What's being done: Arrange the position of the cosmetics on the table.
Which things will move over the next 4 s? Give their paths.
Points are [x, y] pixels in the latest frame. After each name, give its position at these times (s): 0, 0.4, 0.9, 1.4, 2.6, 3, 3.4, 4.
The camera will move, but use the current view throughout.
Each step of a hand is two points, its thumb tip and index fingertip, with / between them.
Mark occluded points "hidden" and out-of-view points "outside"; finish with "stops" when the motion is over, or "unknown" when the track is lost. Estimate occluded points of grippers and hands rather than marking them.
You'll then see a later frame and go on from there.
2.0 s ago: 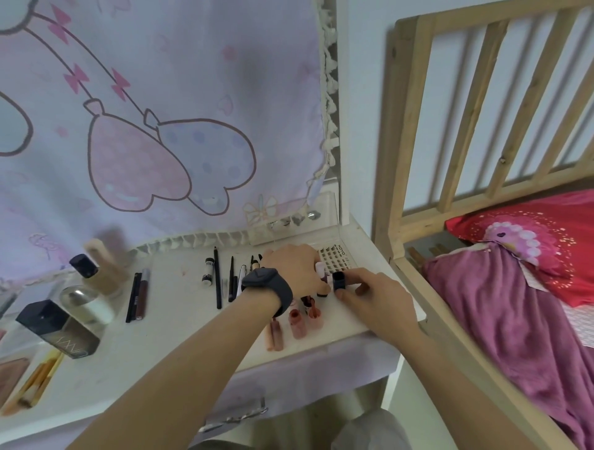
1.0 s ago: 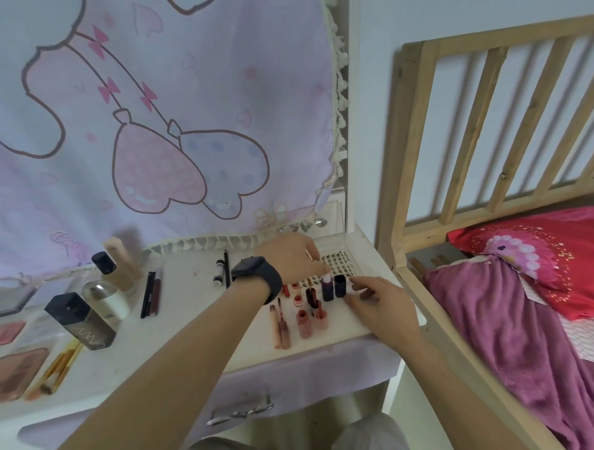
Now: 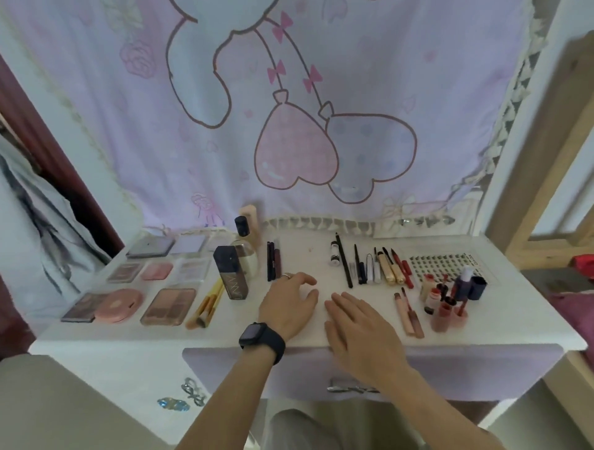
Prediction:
small white lip tint bottle: [335, 257] [330, 251] [314, 256] [316, 298] [322, 296] [321, 297] [321, 297] [309, 286]
black lip tint cap with applicator: [334, 245] [336, 245] [322, 247] [331, 298] [337, 294] [339, 295] [337, 295] [353, 284]
left hand: [314, 288]/[315, 279] [344, 250]/[327, 247] [309, 261]/[311, 262] [305, 285]/[310, 306] [309, 281]/[309, 309] [308, 282]/[308, 310] [308, 282]/[307, 311] [291, 276]/[302, 302]
right hand: [329, 323]/[329, 304] [330, 323]/[329, 305] [330, 318]/[331, 298] [336, 275]/[340, 311] [339, 293]/[339, 282] [340, 296]/[337, 285] [340, 294]/[337, 289] [352, 289]/[349, 274]

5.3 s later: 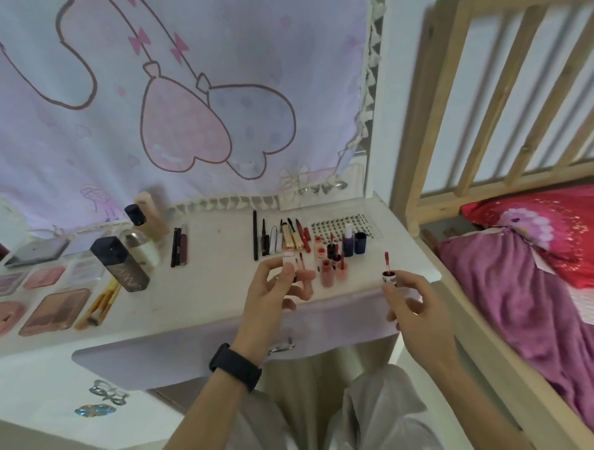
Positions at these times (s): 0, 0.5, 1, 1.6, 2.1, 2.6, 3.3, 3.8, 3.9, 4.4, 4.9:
small white lip tint bottle: [289, 262] [358, 277] [363, 281] [369, 292] [371, 265] [360, 267] [356, 261] stops
black lip tint cap with applicator: [389, 276] [379, 259] [370, 262] stops
slim reddish-brown lip gloss tube: [184, 249] [184, 249] [184, 249] [184, 249] [184, 249] [184, 249] [184, 249] [184, 249] [184, 249] [184, 249] [181, 233]
left hand: [291, 264]/[294, 266] [361, 285]/[356, 277] [367, 289]/[360, 280] [372, 303]/[365, 283] [273, 264]/[277, 268] [246, 264]/[251, 267] [250, 265]/[253, 271] [254, 275]/[255, 273] [255, 277]/[256, 274] [187, 256]/[180, 250] [188, 243]/[179, 229]
right hand: [386, 283]/[390, 274] [376, 261]/[378, 254] [367, 264]/[372, 253] [374, 294]/[362, 296] [366, 267]/[364, 268] [358, 278]/[364, 268] [361, 274]/[359, 277] [341, 292]/[341, 285] [314, 304]/[314, 294] [216, 294]/[217, 273] [219, 296]/[222, 278]

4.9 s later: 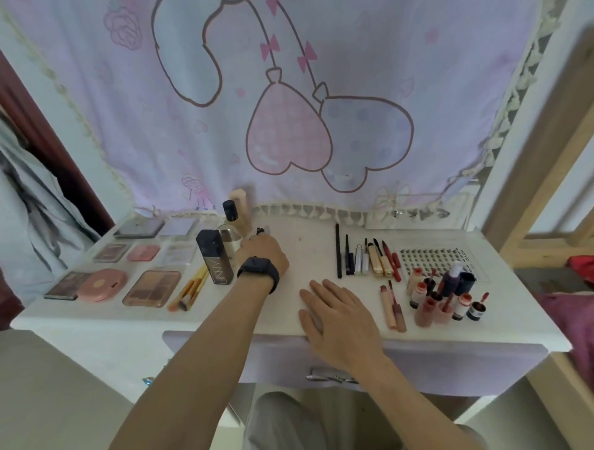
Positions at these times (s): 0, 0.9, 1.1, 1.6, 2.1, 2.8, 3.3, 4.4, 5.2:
slim reddish-brown lip gloss tube: [266, 236] [292, 260] [297, 274] [302, 292] [299, 300] [301, 300] [303, 293] [299, 286] [291, 288]
white-handled lip gloss wand: [266, 229] [317, 245] [328, 267] [325, 291] [318, 299] [321, 298] [329, 290] [342, 286] [363, 289]
left hand: [272, 247]/[264, 231] [278, 270]/[282, 267] [279, 272]/[287, 276] [288, 276]/[285, 297] [288, 284]/[272, 312] [288, 284]/[274, 313] [302, 280]/[292, 297] [283, 270]/[286, 295] [272, 272]/[279, 292]
right hand: [304, 310]/[303, 291] [320, 286]/[322, 277] [334, 271]/[325, 288] [331, 274]/[338, 310] [322, 286]/[328, 309] [328, 290]/[324, 297] [336, 284]/[331, 286] [346, 285]/[338, 280] [370, 291]/[360, 282]

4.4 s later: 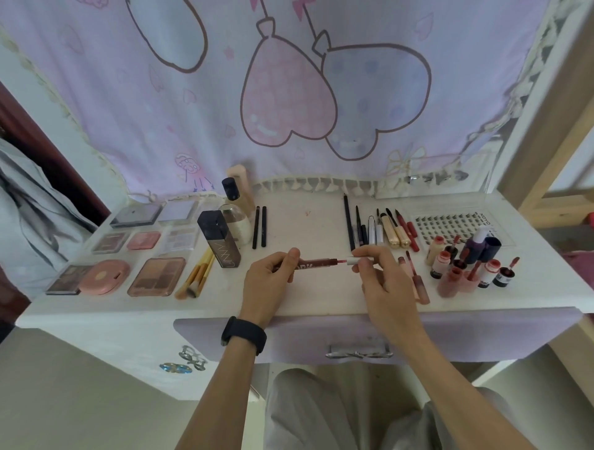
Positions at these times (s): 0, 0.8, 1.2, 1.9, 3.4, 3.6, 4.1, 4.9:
slim reddish-brown lip gloss tube: [313, 264] [303, 266] [302, 252] [328, 260] [341, 264] [341, 264] [339, 266] [339, 271]
white-handled lip gloss wand: [357, 261] [383, 263] [419, 276] [361, 284] [348, 284] stops
left hand: [294, 248]/[299, 273] [282, 251]/[292, 272] [277, 242]/[291, 261] [321, 270]/[315, 261] [339, 274]/[336, 267] [341, 273]/[338, 267] [336, 274]/[335, 269] [277, 241]/[275, 237]
right hand: [363, 259]/[354, 255] [391, 264]/[380, 255] [430, 281]/[427, 272] [355, 292]/[365, 289] [351, 311]/[354, 291] [351, 311]/[353, 290] [353, 309]/[355, 290] [358, 316]/[359, 295]

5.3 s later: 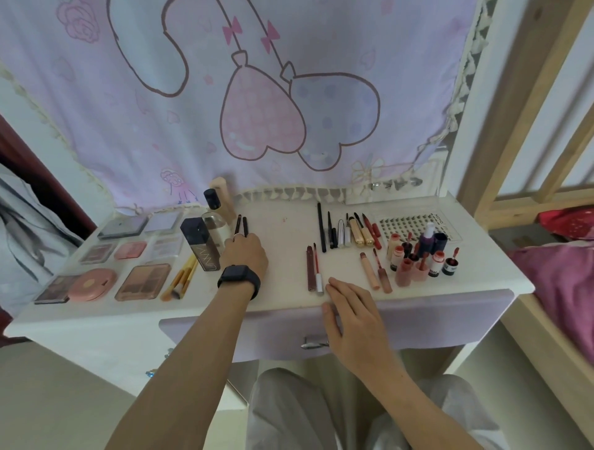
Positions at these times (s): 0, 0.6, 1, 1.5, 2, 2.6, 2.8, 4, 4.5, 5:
black eyebrow pencil: [245, 227] [273, 245] [285, 272] [297, 276] [249, 260] [263, 247] [270, 242] [299, 225] [303, 224] [307, 229]
black eyebrow pencil cap: hidden hidden [319, 259] [327, 267] [366, 223] [318, 248] [328, 240] [310, 231] stops
left hand: [251, 243]/[250, 244] [257, 256]/[259, 250] [278, 275]/[283, 263] [291, 273]/[293, 268] [240, 260]/[244, 284] [269, 251]/[281, 251] [274, 243]/[279, 240] [308, 226]/[302, 228] [309, 225]/[304, 227] [258, 239]/[253, 235]
right hand: [327, 305]/[330, 288] [327, 308]/[329, 288] [326, 256]/[335, 284] [330, 251]/[346, 287] [380, 206]/[398, 247] [324, 260]/[317, 252] [330, 248]/[329, 247] [315, 224]/[324, 228] [322, 221]/[318, 223] [328, 306]/[331, 280]

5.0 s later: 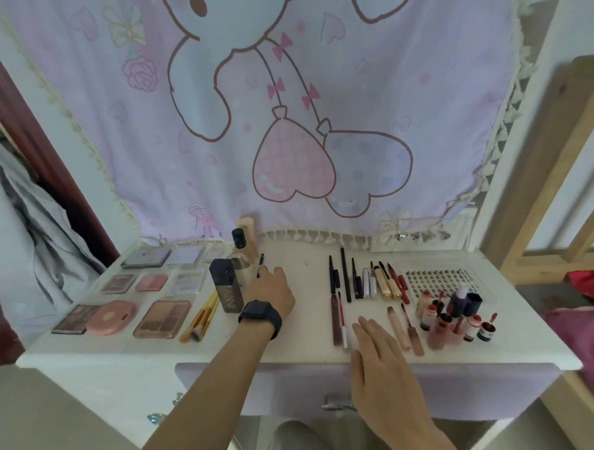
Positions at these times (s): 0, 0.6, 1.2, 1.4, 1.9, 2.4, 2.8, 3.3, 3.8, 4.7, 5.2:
thin black eyeliner pencil: [261, 264] [271, 271] [291, 277] [302, 281] [345, 344] [367, 356] [374, 358] [386, 324] [368, 283] [341, 314] [300, 279]
thin black eyeliner cap: hidden hidden hidden hidden hidden hidden [335, 369] [334, 330] [315, 309] [356, 321] [340, 273]
left hand: [281, 282]/[276, 277] [279, 291]/[275, 281] [271, 291]/[272, 291] [282, 299]/[285, 291] [304, 346]/[309, 333] [351, 359]/[346, 345] [368, 362]/[363, 371] [329, 339]/[325, 324] [319, 297]/[325, 303] [359, 304]/[358, 301] [310, 280]/[295, 271]
right hand: [354, 365]/[357, 335] [355, 373]/[360, 343] [353, 376]/[361, 343] [351, 374]/[358, 340] [372, 354]/[372, 334] [386, 347]/[378, 352] [385, 338]/[402, 379] [418, 305]/[430, 349] [386, 314]/[373, 317] [353, 320]/[350, 324] [340, 283]/[341, 279]

